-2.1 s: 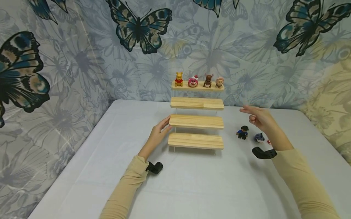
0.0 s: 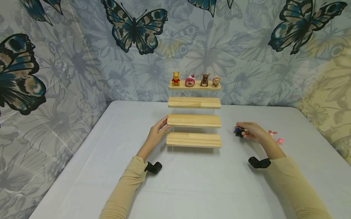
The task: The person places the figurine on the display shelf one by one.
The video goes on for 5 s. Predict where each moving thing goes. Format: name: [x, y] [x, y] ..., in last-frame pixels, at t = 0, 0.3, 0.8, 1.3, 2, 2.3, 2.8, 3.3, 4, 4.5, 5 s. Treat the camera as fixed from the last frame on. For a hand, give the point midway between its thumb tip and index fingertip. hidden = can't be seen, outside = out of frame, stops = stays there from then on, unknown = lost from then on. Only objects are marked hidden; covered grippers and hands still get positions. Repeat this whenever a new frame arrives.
figurine with blue jacket and black hat: [239, 131] [239, 131] [239, 132] [239, 129] [240, 122] [238, 118] [234, 113] [227, 110] [194, 101] [182, 98] [179, 98]
right hand: [242, 125] [243, 124] [245, 124] [243, 121] [244, 113] [242, 110] [237, 104] [230, 100] [196, 92] [184, 89] [181, 88]

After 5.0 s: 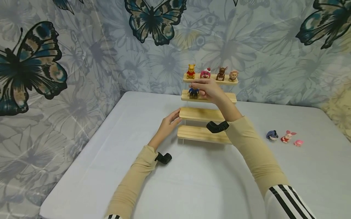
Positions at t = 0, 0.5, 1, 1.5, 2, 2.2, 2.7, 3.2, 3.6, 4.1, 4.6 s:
right hand: [196, 82] [194, 82] [192, 82] [192, 82] [192, 81] [192, 81] [195, 83] [200, 83] [211, 87] [242, 95] [275, 112]

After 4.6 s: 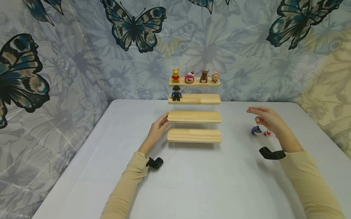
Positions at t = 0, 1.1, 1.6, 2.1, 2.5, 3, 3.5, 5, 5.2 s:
blue and white shark figurine: [256, 131] [254, 131] [254, 130] [252, 130] [249, 128] [246, 125] [243, 121] [233, 108] [228, 106]
right hand: [254, 108] [261, 128] [259, 127] [257, 127] [256, 125] [253, 122] [249, 117] [237, 102] [233, 101]

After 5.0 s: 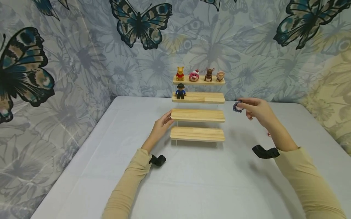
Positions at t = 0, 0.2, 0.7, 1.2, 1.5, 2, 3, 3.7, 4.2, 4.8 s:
blue and white shark figurine: [238, 107] [234, 106] [226, 102] [213, 99] [208, 99] [200, 97] [193, 95] stops
right hand: [242, 102] [238, 100] [230, 97] [217, 94] [212, 94] [204, 91] [198, 88] [197, 88] [198, 88] [225, 94]

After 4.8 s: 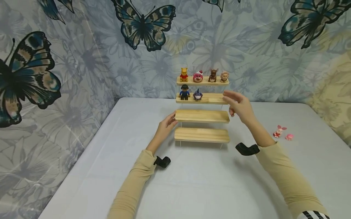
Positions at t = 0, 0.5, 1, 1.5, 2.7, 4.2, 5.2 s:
pink Piglet figurine: [279, 131] [279, 131] [279, 131] [279, 131] [278, 131] [273, 122] [256, 114]
right hand: [229, 95] [264, 100] [283, 110] [290, 117] [286, 130] [279, 120] [260, 111]

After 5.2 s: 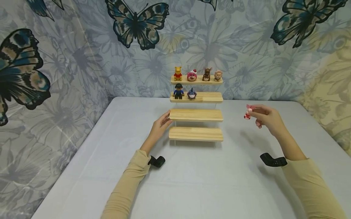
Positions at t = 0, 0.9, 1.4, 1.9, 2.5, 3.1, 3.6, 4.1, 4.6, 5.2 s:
pink Piglet figurine: [248, 113] [222, 98] [213, 95] [208, 94] stops
right hand: [253, 109] [228, 93] [221, 90] [215, 89] [214, 87] [214, 89] [230, 93] [264, 100] [293, 112] [292, 120]

